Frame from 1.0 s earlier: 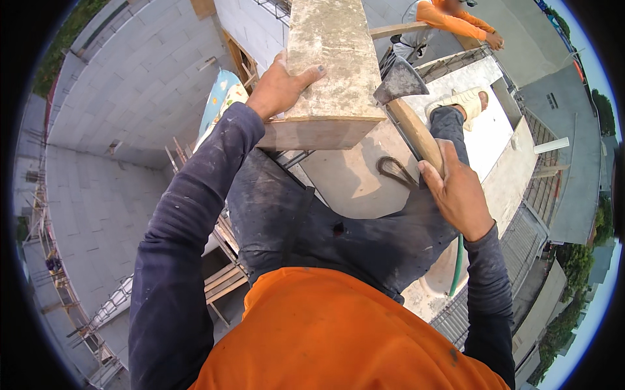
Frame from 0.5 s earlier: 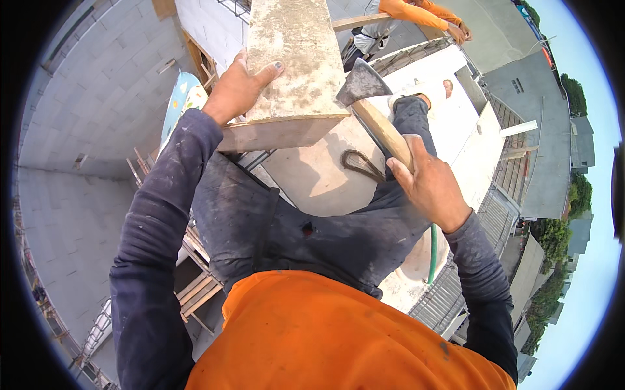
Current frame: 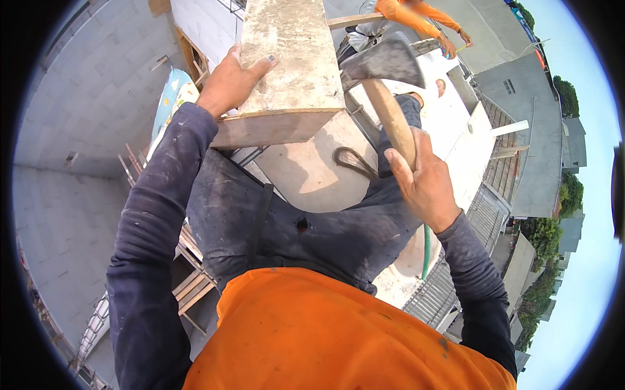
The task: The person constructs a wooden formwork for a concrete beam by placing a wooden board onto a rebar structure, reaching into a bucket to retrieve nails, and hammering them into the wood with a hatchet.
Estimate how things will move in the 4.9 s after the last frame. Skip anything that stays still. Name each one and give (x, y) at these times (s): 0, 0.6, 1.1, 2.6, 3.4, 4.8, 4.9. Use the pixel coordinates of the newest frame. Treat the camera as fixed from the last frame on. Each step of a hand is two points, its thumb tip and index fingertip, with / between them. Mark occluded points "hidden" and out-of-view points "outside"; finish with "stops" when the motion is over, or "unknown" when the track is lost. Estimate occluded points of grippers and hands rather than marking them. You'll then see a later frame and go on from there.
wooden formwork box: (286, 63) (293, 62) (285, 47) (257, 51) (254, 54) (267, 53) (264, 53)
hatchet with wooden handle: (388, 107) (368, 120) (388, 99) (384, 128) (477, 56) (377, 70) (433, 61)
left hand: (275, 61)/(245, 47) (276, 64)/(243, 45) (258, 49)/(261, 58) (242, 38)/(237, 44) (245, 41)/(238, 45) stops
right hand: (409, 162)/(424, 135) (387, 152)/(404, 136) (398, 151)/(410, 131) (381, 167)/(384, 153) (467, 79)/(476, 54) (380, 93)/(397, 83) (395, 73)/(408, 67)

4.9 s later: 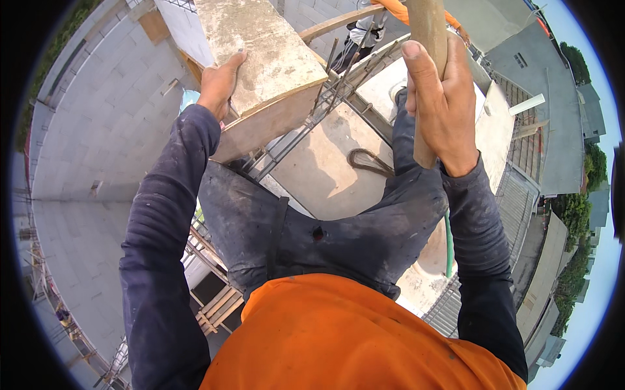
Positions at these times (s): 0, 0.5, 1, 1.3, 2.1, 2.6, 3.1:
wooden formwork box: (264, 64) (264, 60) (261, 59) (260, 64) (249, 42) (262, 50) (256, 63)
hatchet with wooden handle: (428, 44) (342, 71) (344, 68) (346, 66) (346, 66) (363, 72) (340, 199)
left hand: (245, 53)/(242, 59) (253, 66)/(232, 58) (242, 123)/(245, 84) (243, 124)/(246, 86) (234, 106)/(229, 84) (238, 82)/(248, 80) (222, 45)/(232, 52)
right hand: (388, 64)/(405, 55) (325, 90)/(346, 89) (318, 74)/(329, 76) (319, 76)/(331, 74) (323, 77)/(333, 75) (340, 93)/(351, 92) (342, 211)/(341, 183)

